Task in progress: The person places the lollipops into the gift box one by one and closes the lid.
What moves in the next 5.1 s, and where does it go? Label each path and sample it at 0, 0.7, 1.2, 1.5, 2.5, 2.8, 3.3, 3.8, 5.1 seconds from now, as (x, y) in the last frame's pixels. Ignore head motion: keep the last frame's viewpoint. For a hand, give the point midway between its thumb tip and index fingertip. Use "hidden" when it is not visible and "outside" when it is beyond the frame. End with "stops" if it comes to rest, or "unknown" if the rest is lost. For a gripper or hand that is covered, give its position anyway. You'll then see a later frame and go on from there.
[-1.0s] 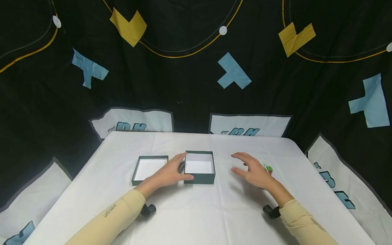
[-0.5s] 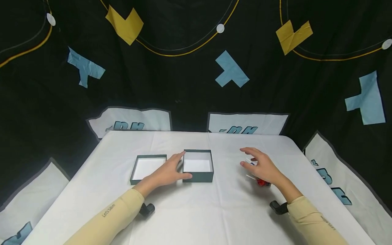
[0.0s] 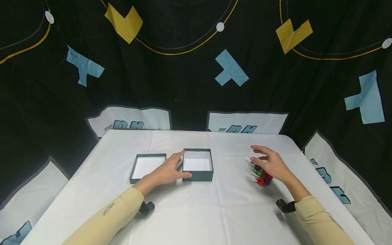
right hand: (245, 152) (254, 153) (257, 158) (257, 161) (255, 164) (254, 166) (258, 166) stops

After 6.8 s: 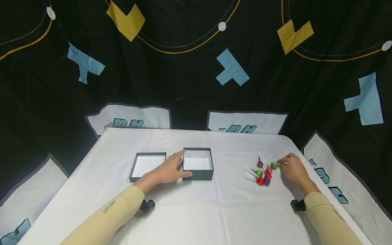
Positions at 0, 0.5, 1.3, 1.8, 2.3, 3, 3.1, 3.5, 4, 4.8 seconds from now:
green-wrapped lollipop: (274, 165) (274, 165) (274, 165) (275, 165) (275, 166) (275, 165) (274, 165) (273, 168) (271, 166) (265, 158)
right hand: (273, 164) (275, 166) (276, 170) (277, 170) (278, 170) (277, 171) (277, 171) (276, 171) (274, 168) (267, 161)

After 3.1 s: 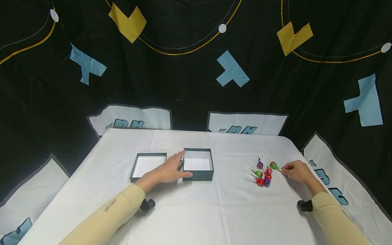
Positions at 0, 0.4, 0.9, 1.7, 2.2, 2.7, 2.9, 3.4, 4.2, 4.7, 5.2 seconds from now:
green-wrapped lollipop: (274, 166) (273, 168) (272, 167) (265, 158) (258, 155) (251, 151) (248, 152) (238, 149) (220, 147) (211, 146) (202, 146)
right hand: (277, 171) (276, 172) (274, 169) (267, 162) (259, 158) (253, 155) (250, 154) (240, 153) (223, 150) (214, 149) (206, 148)

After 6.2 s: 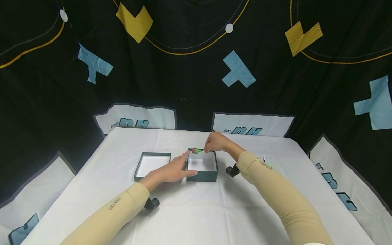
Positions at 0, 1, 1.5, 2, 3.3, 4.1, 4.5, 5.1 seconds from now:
green-wrapped lollipop: (196, 150) (193, 156) (193, 159) stops

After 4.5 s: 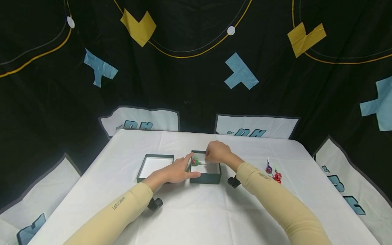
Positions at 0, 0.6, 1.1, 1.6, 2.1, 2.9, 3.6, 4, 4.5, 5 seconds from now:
right hand: (202, 159) (207, 156) (219, 159) (228, 161) (239, 165) (250, 173) (249, 180) (248, 186) (254, 193) (258, 192)

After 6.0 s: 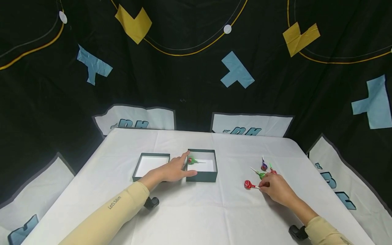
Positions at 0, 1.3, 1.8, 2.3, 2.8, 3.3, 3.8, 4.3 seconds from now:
red-wrapped lollipop: (249, 184) (246, 181) (243, 175) (237, 166) (231, 162) (226, 158) (222, 155) (216, 150)
right hand: (254, 188) (252, 185) (249, 180) (242, 171) (236, 167) (232, 163) (227, 159) (221, 155)

